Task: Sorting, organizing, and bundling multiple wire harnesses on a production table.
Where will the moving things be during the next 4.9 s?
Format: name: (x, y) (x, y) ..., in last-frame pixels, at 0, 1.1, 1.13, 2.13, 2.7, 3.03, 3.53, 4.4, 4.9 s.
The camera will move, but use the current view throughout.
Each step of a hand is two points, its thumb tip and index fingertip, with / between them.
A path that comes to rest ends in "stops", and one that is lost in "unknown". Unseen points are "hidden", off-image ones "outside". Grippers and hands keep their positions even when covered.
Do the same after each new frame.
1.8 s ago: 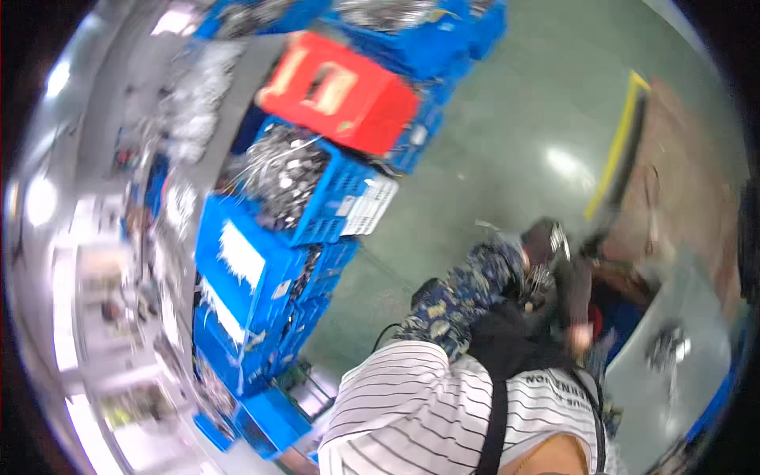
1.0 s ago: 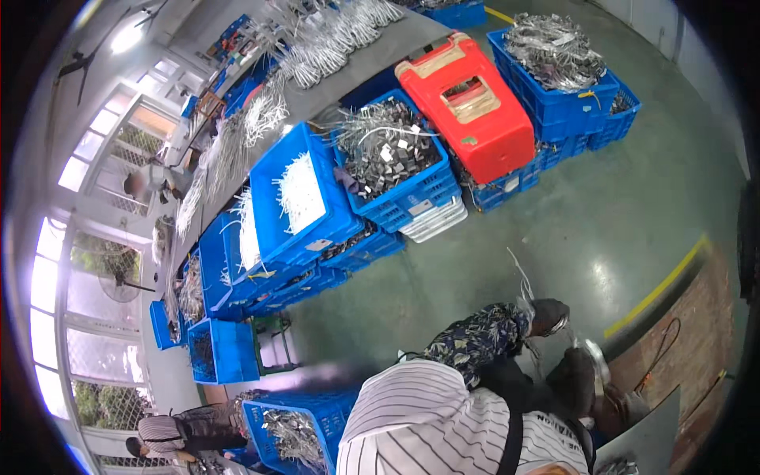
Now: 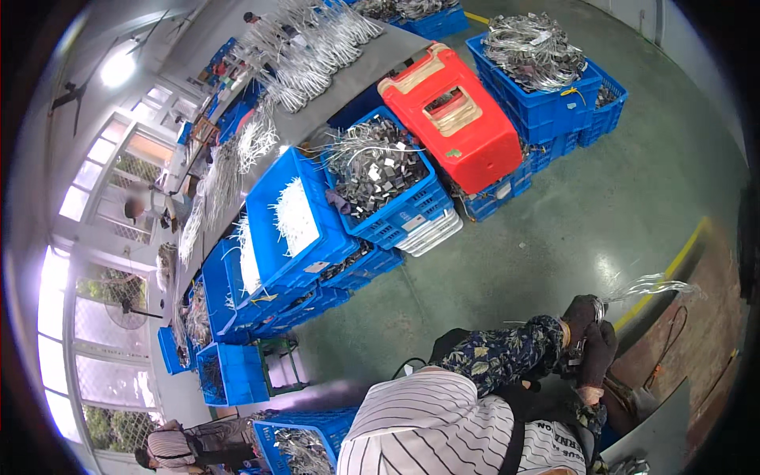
silver wire harness bundle with metal ends: (603, 306) (547, 301) (556, 310) outside outside outside outside (572, 466) outside
left hand: (601, 318)/(601, 313) (547, 308)/(548, 303) (555, 320)/(555, 315) outside/(549, 474) outside/(546, 472) outside (540, 418)/(536, 418) (588, 400)/(591, 394) (562, 466)/(566, 458)
right hand: (592, 327)/(590, 328) (580, 420)/(587, 418) (585, 421)/(589, 420) unknown

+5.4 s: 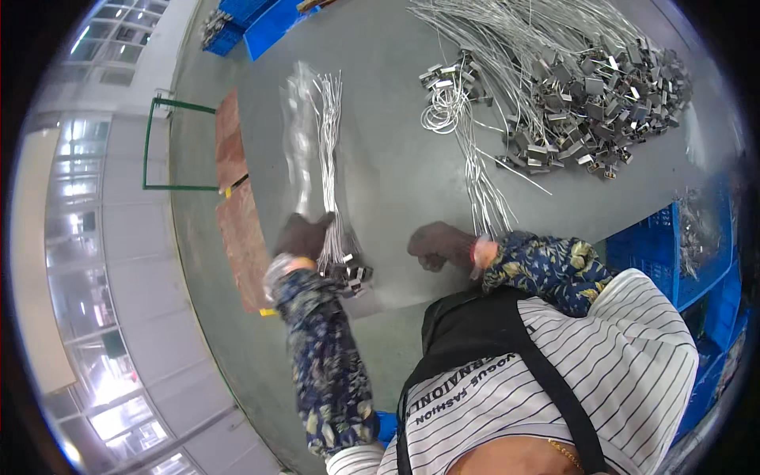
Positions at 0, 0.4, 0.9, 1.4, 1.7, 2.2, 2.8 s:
silver wire harness bundle with metal ends: (302, 184) (311, 191) (360, 202) (346, 207) (328, 208) (271, 311) (309, 289)
silver wire harness bundle with metal ends: (330, 184) (321, 189) (360, 202) (347, 207) (330, 208) (273, 312) (309, 288)
left hand: (328, 218)/(305, 229) (332, 232)/(308, 228) (376, 257)/(360, 255) (371, 259)/(363, 249) (375, 258)/(365, 250) (293, 269)/(277, 254) (369, 282)/(366, 278)
right hand: (412, 245)/(417, 251) (413, 220)/(416, 226) (356, 235)/(356, 235) (342, 256)/(359, 244) (351, 276)/(333, 261) (323, 302)/(317, 288) (358, 275)/(363, 269)

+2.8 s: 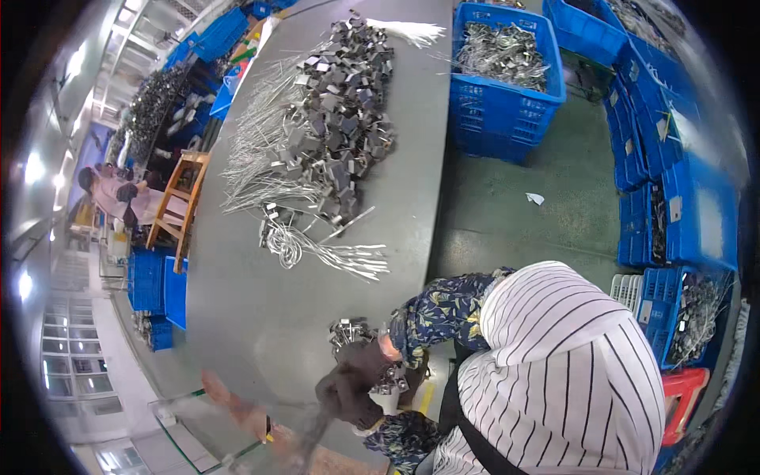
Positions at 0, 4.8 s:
silver wire harness bundle with metal ends: (323, 418) (423, 343)
silver wire harness bundle with metal ends: (323, 418) (425, 335)
left hand: (339, 375)/(337, 375) (442, 355)/(443, 347)
right hand: (349, 384)/(351, 378) (480, 349)/(471, 343)

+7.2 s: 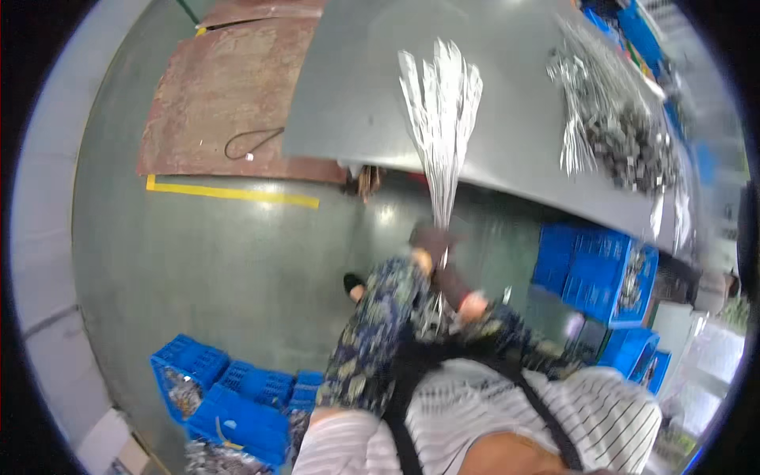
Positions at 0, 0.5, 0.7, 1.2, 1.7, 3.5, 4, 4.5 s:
silver wire harness bundle with metal ends: (442, 196) (452, 179) (455, 169) (456, 183) (469, 178) (591, 151) (478, 165) (456, 198)
silver wire harness bundle with metal ends: (442, 196) (452, 179) (455, 169) (456, 183) (469, 178) (591, 151) (478, 165) (456, 198)
left hand: (457, 213)/(457, 216) (489, 223)/(494, 218) (483, 196)/(489, 196) (473, 236)/(470, 236) (494, 214)/(498, 219) (595, 184)/(592, 175) (504, 196)/(509, 198) (468, 245)/(457, 237)
right hand: (430, 267)/(429, 257) (463, 262)/(467, 242) (449, 264)/(448, 264) (442, 266)/(447, 250) (457, 269)/(455, 260) (516, 203)/(507, 180) (462, 240)/(476, 210) (431, 286)/(430, 285)

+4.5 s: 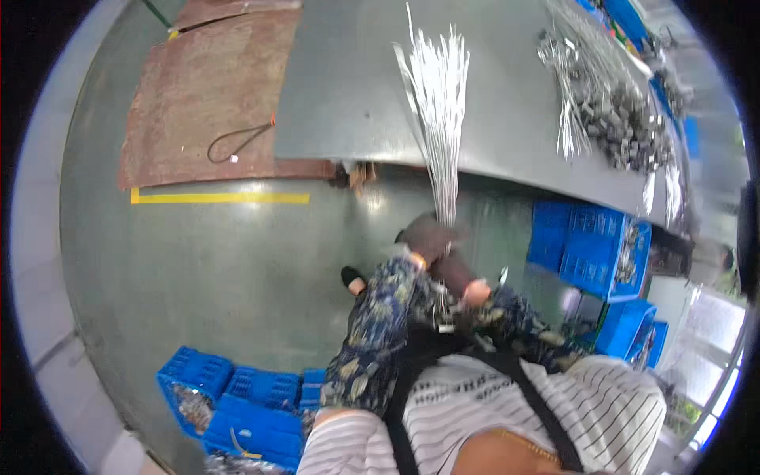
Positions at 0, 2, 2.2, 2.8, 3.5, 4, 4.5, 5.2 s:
silver wire harness bundle with metal ends: (444, 184) (491, 165) (712, 241) (500, 149) (641, 181) (479, 170) (477, 188) (449, 186)
silver wire harness bundle with metal ends: (444, 184) (491, 165) (712, 241) (500, 149) (641, 181) (479, 170) (477, 188) (449, 186)
left hand: (464, 235)/(450, 227) (493, 214)/(497, 195) (613, 201)/(600, 170) (508, 203)/(505, 198) (591, 190)/(588, 168) (489, 203)/(485, 205) (483, 222)/(487, 224) (473, 231)/(473, 234)
right hand: (427, 276)/(426, 274) (466, 256)/(459, 246) (536, 185)/(521, 172) (452, 261)/(451, 232) (497, 233)/(492, 221) (437, 259)/(436, 242) (452, 265)/(449, 257) (412, 273)/(413, 264)

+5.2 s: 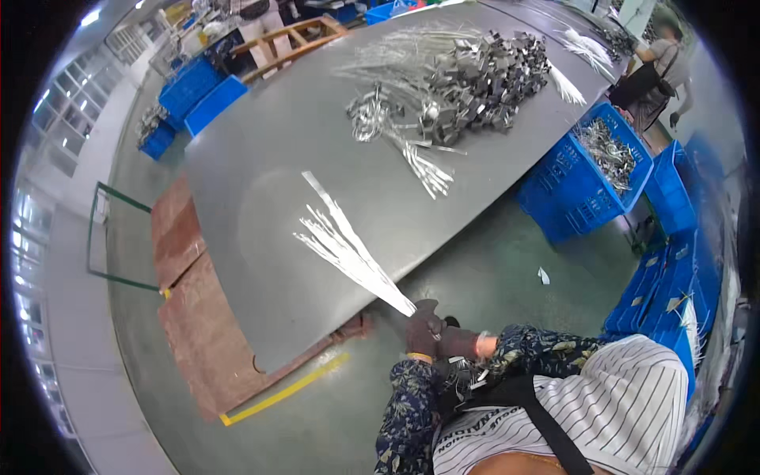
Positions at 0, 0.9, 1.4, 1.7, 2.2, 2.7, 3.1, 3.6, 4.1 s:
silver wire harness bundle with metal ends: (389, 292) outside (445, 0) (459, 16) outside outside outside hidden hidden
silver wire harness bundle with metal ends: (389, 292) outside (445, 0) (459, 16) outside outside outside hidden hidden
knotted wire harness bundle: (380, 126) (380, 126) (380, 126) (384, 107) (382, 126) (388, 127) (384, 115) (350, 165) (359, 161)
left hand: (433, 305)/(436, 306) (373, 169)/(376, 173) (375, 138)/(358, 147) (379, 108)/(360, 115) (370, 126)/(352, 143) (372, 141)/(370, 138) (370, 119)/(364, 122) (334, 170)/(326, 171) (348, 167)/(335, 177)
right hand: (431, 355)/(431, 347) outside (495, 34)/(500, 36) (483, 46)/(498, 39) (478, 31)/(484, 24) (420, 56)/(417, 54) (428, 67)/(429, 67) (427, 67)/(427, 66) (365, 112)/(366, 109)

